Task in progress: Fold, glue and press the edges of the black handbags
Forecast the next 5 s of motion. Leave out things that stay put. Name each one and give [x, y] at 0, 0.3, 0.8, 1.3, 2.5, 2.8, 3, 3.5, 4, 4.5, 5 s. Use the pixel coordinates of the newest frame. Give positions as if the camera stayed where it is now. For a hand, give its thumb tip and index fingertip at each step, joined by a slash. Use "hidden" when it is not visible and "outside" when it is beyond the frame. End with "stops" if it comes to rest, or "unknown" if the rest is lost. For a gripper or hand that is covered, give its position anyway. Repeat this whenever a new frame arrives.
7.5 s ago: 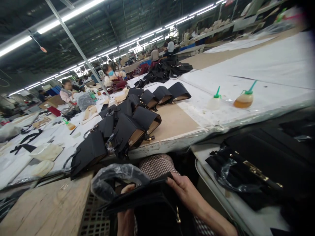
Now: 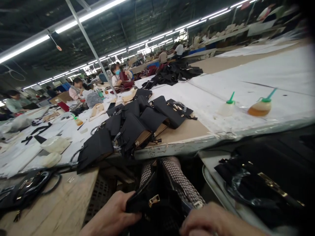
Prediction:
black handbag with gold zipper pull: [157, 208] [144, 203] [136, 194] [139, 190] [143, 191] [143, 192] [144, 191] [145, 191] [142, 196] [142, 200] [141, 205]
left hand: [136, 216]/[134, 215] [129, 218]/[123, 217] [123, 205]/[122, 207] [124, 208]/[125, 185] [134, 184]/[135, 178] [134, 179]/[137, 179] [135, 180]/[136, 182] [137, 177]/[139, 184] [137, 176]/[140, 183] [145, 176]/[139, 181] [139, 186]/[139, 189]
right hand: [186, 234]/outside [148, 183]/[142, 175] [140, 173]/[142, 170] [141, 166]/[145, 167] [146, 166]/[150, 170] [147, 166]/[151, 170] [147, 166]/[151, 170] [149, 170]/[151, 167] [144, 177]/[146, 179] [142, 176]/[146, 181] [143, 182]/[144, 184]

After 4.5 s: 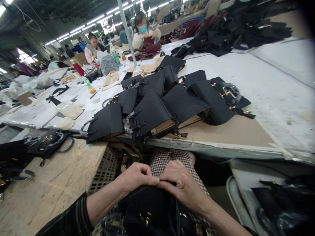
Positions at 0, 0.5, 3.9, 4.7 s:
black handbag with gold zipper pull: [152, 213] [151, 225] [146, 200] [156, 217]
left hand: [160, 182]/[150, 181] [152, 199]/[150, 197] [143, 202]/[141, 200] [137, 193]/[136, 199]
right hand: [156, 181]/[160, 187] [157, 192]/[158, 194] [155, 190]/[157, 190] [159, 183]/[163, 187]

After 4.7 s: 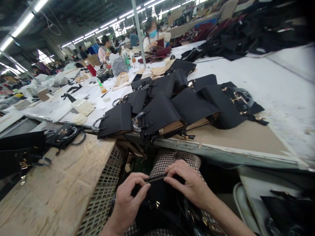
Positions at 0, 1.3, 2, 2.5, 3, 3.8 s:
black handbag with gold zipper pull: [163, 206] [163, 212] [160, 213] [159, 198] [160, 194] [160, 200]
left hand: [145, 185]/[145, 190] [151, 183]/[157, 188] [143, 187]/[144, 190] [134, 186]/[133, 192] [146, 174]/[147, 174] [161, 187]/[152, 180]
right hand: [167, 177]/[170, 181] [162, 181]/[162, 187] [161, 181]/[162, 187] [169, 167]/[164, 167] [167, 165]/[163, 165] [168, 168]/[163, 168]

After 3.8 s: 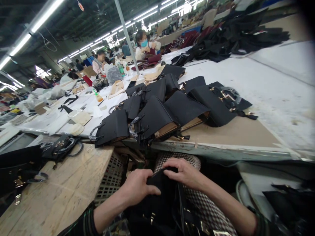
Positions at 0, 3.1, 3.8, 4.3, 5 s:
black handbag with gold zipper pull: [160, 206] [156, 201] [171, 218] [170, 209] [171, 202]
left hand: [159, 192]/[151, 186] [157, 178]/[160, 175] [154, 193]/[156, 179] [159, 191]/[156, 186] [159, 172]/[151, 174]
right hand: [166, 171]/[161, 171] [187, 200]/[187, 175] [198, 206]/[192, 187] [195, 194]/[189, 189] [190, 185]/[191, 191]

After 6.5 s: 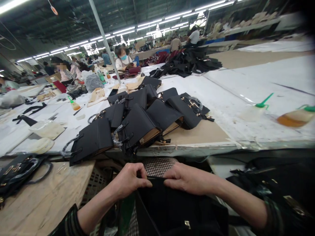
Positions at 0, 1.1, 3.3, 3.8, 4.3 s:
black handbag with gold zipper pull: [175, 211] [181, 210] [174, 196] [173, 192] [171, 188]
left hand: [151, 185]/[145, 181] [153, 183]/[152, 181] [163, 182]/[164, 181] unknown
right hand: [167, 183]/[179, 187] [164, 184]/[171, 185] [166, 183]/[174, 188] unknown

